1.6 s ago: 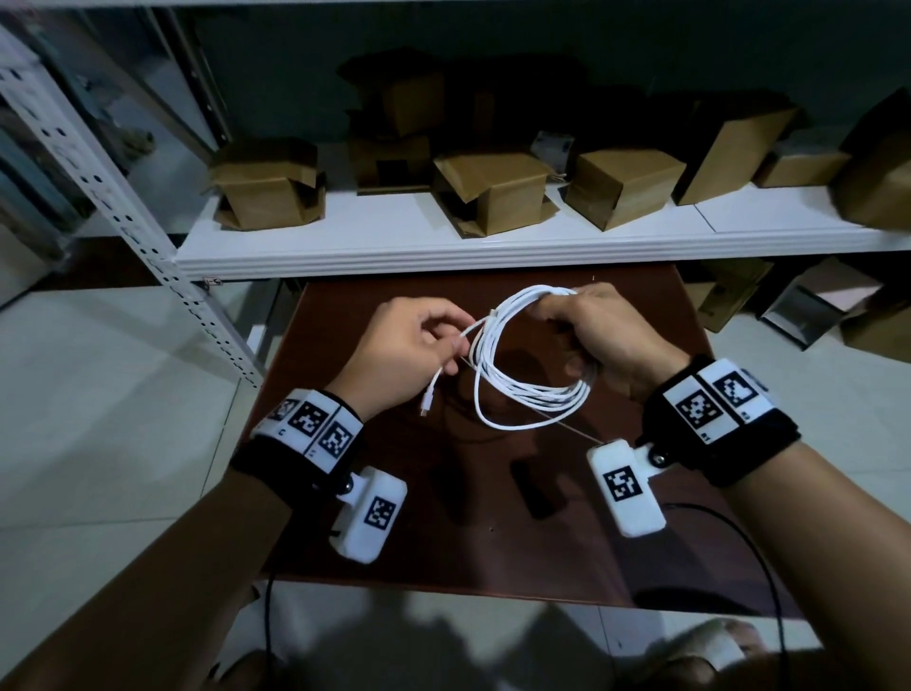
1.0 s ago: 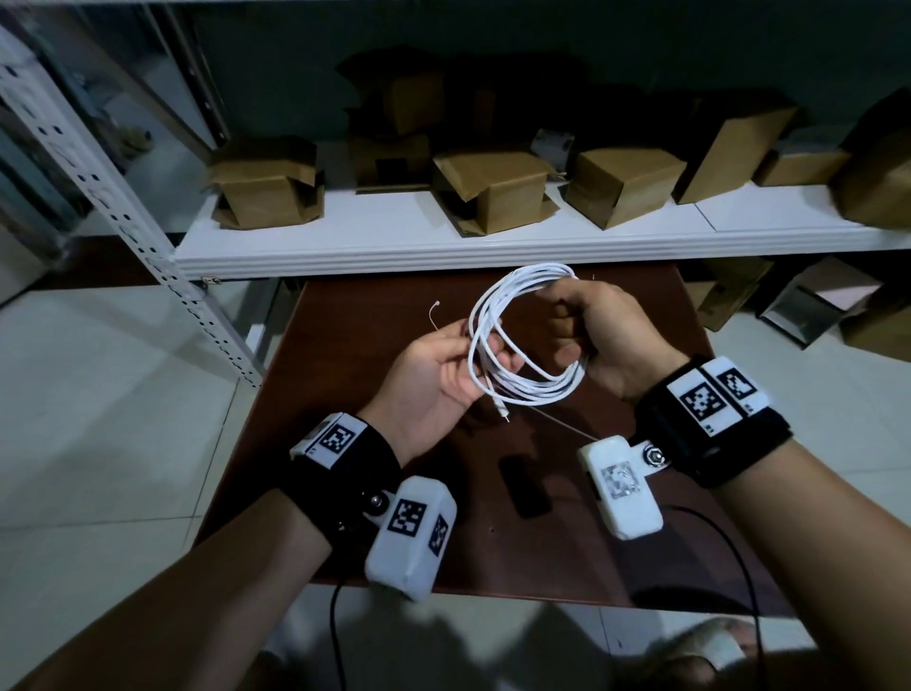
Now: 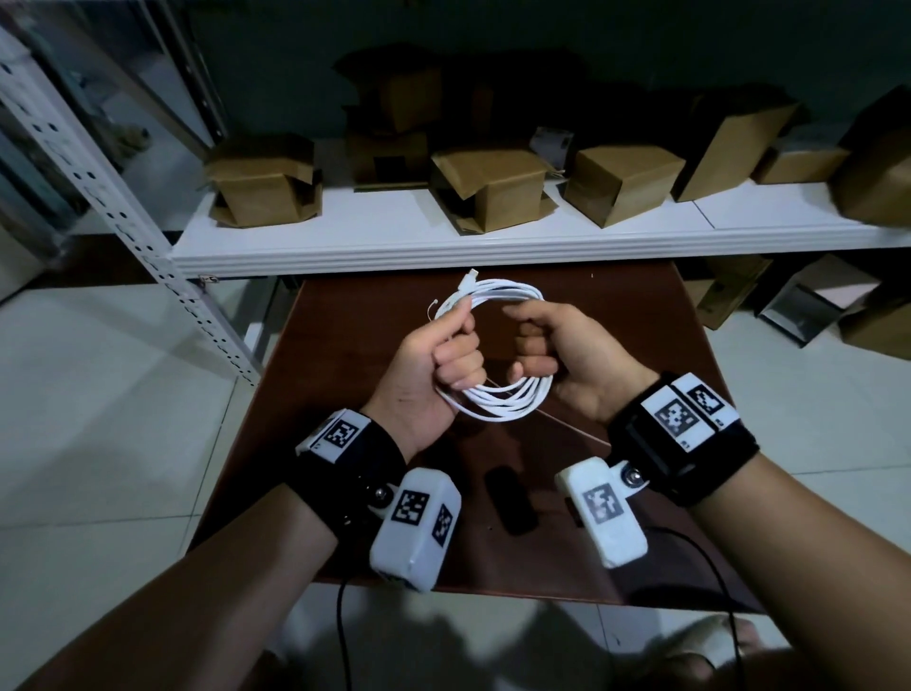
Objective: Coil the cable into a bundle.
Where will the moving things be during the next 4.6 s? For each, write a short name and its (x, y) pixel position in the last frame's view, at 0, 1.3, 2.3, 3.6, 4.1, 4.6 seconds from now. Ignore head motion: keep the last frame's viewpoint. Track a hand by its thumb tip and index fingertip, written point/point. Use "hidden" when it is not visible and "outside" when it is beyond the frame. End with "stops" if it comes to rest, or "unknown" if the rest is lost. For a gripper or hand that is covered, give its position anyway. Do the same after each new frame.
white coiled cable: (494, 350) (481, 366) (479, 364) (488, 400) (475, 423) (481, 382)
left hand: (466, 304)/(466, 328) (443, 308)/(426, 343) (447, 305)/(415, 340) (492, 346)/(462, 380) (463, 293)/(464, 371) (458, 300)/(463, 347)
right hand: (505, 316)/(534, 325) (504, 361)/(509, 362) (533, 362)/(512, 364) (485, 323)/(486, 389) (460, 330)/(478, 391) (489, 293)/(529, 337)

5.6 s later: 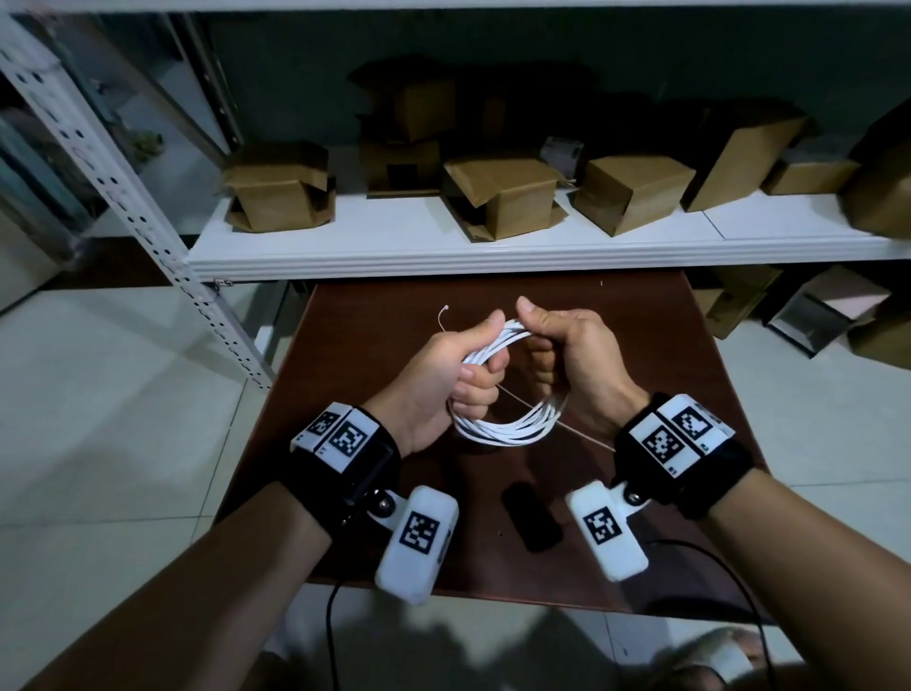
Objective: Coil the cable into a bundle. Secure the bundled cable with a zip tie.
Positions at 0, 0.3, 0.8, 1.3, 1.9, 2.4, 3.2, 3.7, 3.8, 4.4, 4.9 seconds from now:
white coiled cable: (508, 385) (497, 385) (399, 312) (407, 318) (423, 334) (380, 321) (400, 312) (404, 307) (401, 306) (457, 347) (456, 355)
white zip tie: (522, 399) (522, 399) (519, 398) (515, 411) (548, 347) (558, 296) (527, 307) (540, 307) (541, 308) (533, 293) (531, 292)
left hand: (500, 312)/(491, 362) (491, 324)/(466, 353) (369, 260)/(354, 292) (381, 264)/(370, 297) (403, 279)/(390, 311) (352, 268)/(347, 296) (368, 254)/(366, 290) (374, 250)/(371, 290) (369, 247)/(367, 289) (445, 287)/(439, 328) (442, 294)/(462, 330)
right hand: (517, 299)/(549, 344) (508, 301)/(519, 350) (509, 436)/(514, 425) (518, 431)/(534, 408) (546, 354)/(542, 349) (577, 304)/(567, 293) (535, 308)/(536, 304) (546, 308)/(547, 304) (548, 308)/(549, 305) (545, 293)/(547, 292) (543, 291)/(547, 292)

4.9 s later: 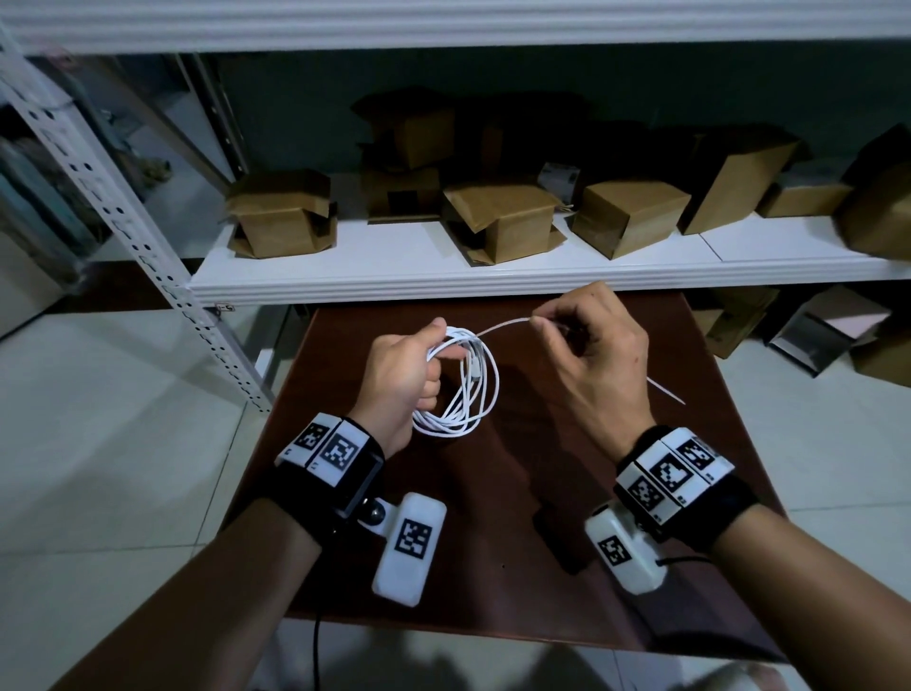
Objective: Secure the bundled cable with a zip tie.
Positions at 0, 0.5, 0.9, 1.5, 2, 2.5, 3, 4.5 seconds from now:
white coiled cable: (455, 382) (447, 381) (428, 378) (403, 373) (462, 423) (476, 422) (488, 430) (485, 444)
white zip tie: (530, 319) (519, 340) (518, 335) (497, 346) (547, 415) (553, 460) (558, 465) (559, 478)
left hand: (441, 321)/(462, 356) (446, 329)/(449, 352) (423, 323)/(425, 344) (398, 318)/(395, 336) (482, 370)/(477, 397) (497, 367)/(475, 396) (512, 377)/(502, 408) (504, 375)/(490, 405)
right hand: (542, 318)/(546, 320) (529, 334)/(534, 334) (561, 318)/(589, 323) (573, 297)/(584, 292) (590, 277)/(578, 292) (540, 330)/(532, 341) (528, 340)/(520, 340) (502, 363)/(502, 367)

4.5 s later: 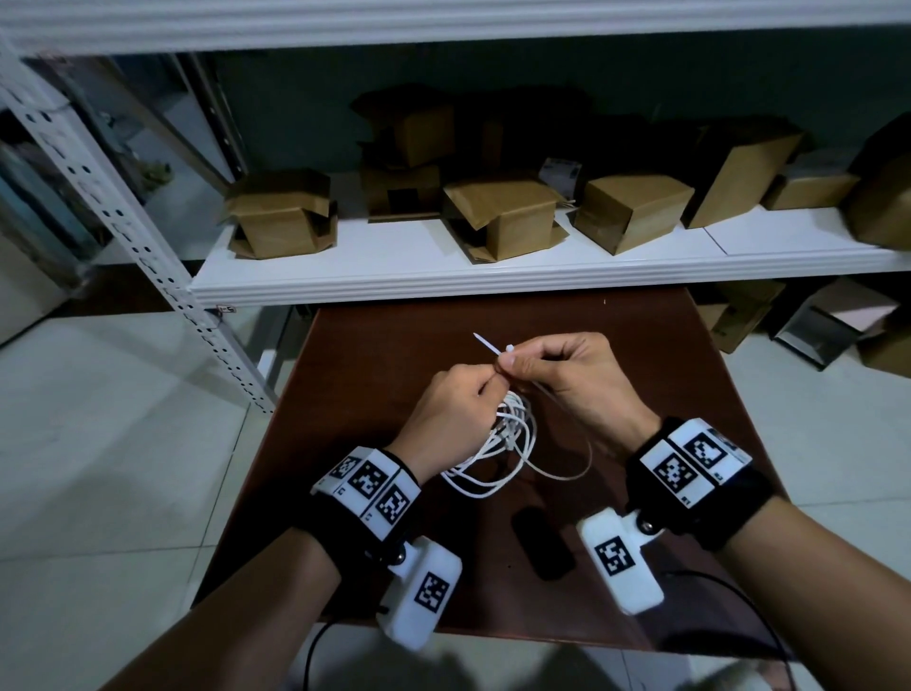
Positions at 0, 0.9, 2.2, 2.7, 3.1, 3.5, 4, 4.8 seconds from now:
white coiled cable: (490, 443) (481, 420) (484, 443) (486, 448) (491, 449) (488, 450) (503, 441) (495, 436)
white zip tie: (565, 477) (557, 473) (555, 495) (565, 501) (567, 509) (571, 517) (505, 525) (499, 536)
left hand: (508, 373)/(494, 404) (474, 347)/(487, 373) (502, 374)/(500, 406) (495, 397)/(521, 411) (512, 394)/(527, 401) (512, 384)/(487, 416) (518, 364)/(531, 393) (519, 378)/(503, 418)
right hand: (506, 361)/(506, 365) (519, 344)/(508, 357) (515, 355)/(504, 368) (513, 355)/(496, 361) (518, 354)/(504, 360) (515, 372)/(506, 364) (527, 371)/(525, 364) (524, 366)/(524, 360)

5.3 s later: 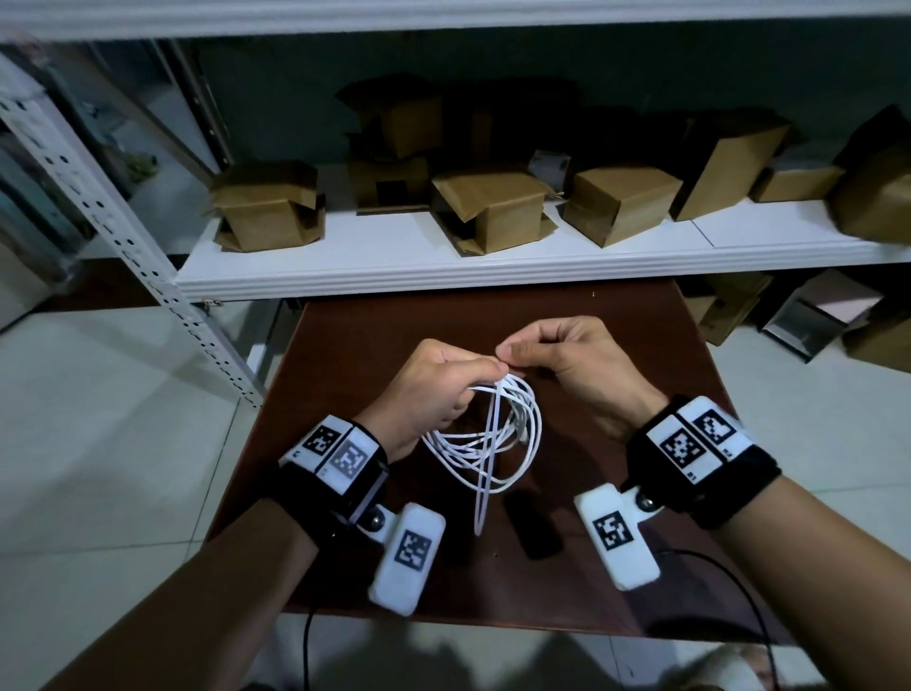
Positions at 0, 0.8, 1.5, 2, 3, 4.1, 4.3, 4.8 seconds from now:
white coiled cable: (484, 433) (489, 447) (495, 472) (491, 444) (500, 444) (496, 444) (492, 444) (499, 467)
white zip tie: (480, 530) (482, 492) (505, 452) (504, 424) (508, 412) (510, 385) (510, 379) (542, 348)
left hand: (503, 368)/(515, 388) (510, 383)/(524, 396) (522, 403)/(537, 415) (513, 374)/(528, 391) (514, 375)/(533, 387) (516, 373)/(529, 386) (514, 372)/(527, 384) (528, 400)/(540, 412)
right hand: (505, 356)/(507, 357) (525, 322)/(525, 322) (533, 331)/(536, 334) (496, 353)/(503, 364) (515, 329)/(519, 349) (507, 339)/(509, 354) (503, 348)/(510, 367) (546, 315)/(552, 323)

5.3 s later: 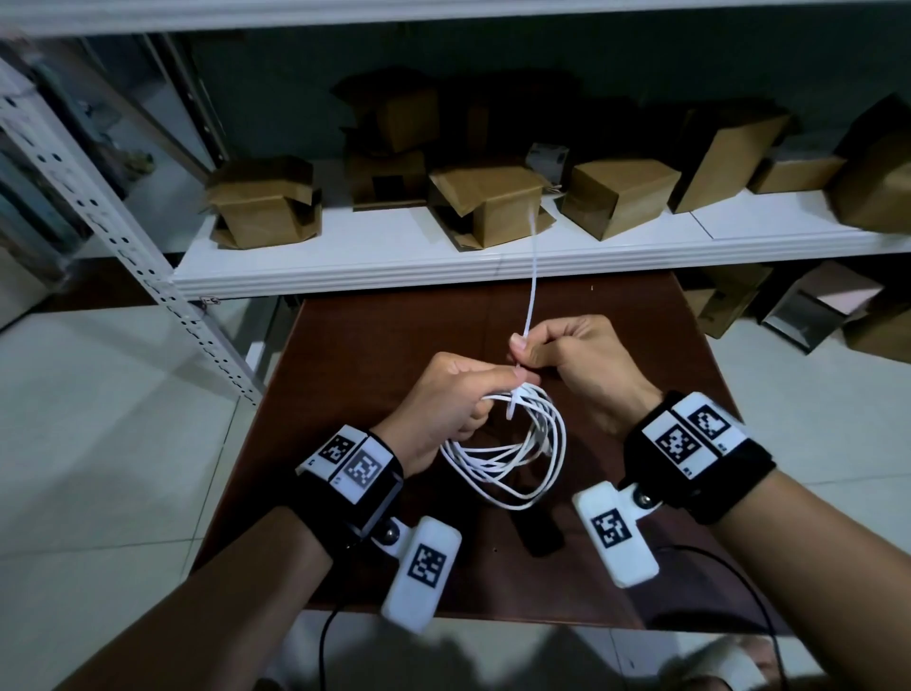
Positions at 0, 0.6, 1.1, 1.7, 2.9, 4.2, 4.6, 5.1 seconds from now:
white coiled cable: (505, 445) (506, 475) (514, 450) (522, 470) (524, 454) (493, 368) (497, 396) (493, 425)
white zip tie: (528, 323) (580, 299) (540, 298) (557, 302) (551, 293) (505, 286) (507, 290) (449, 327)
left hand: (517, 377)/(534, 386) (527, 404)/(539, 413) (526, 375)/(541, 387) (555, 401)/(550, 421) (535, 379)/(550, 400) (418, 320)/(456, 357) (467, 343)/(477, 371) (463, 387)/(458, 409)
right hand: (513, 342)/(520, 361) (559, 315)/(565, 317) (528, 314)/(520, 328) (563, 350)/(559, 328) (544, 319)/(539, 323) (519, 318)/(524, 337) (513, 347)/(522, 363) (505, 389)/(508, 400)

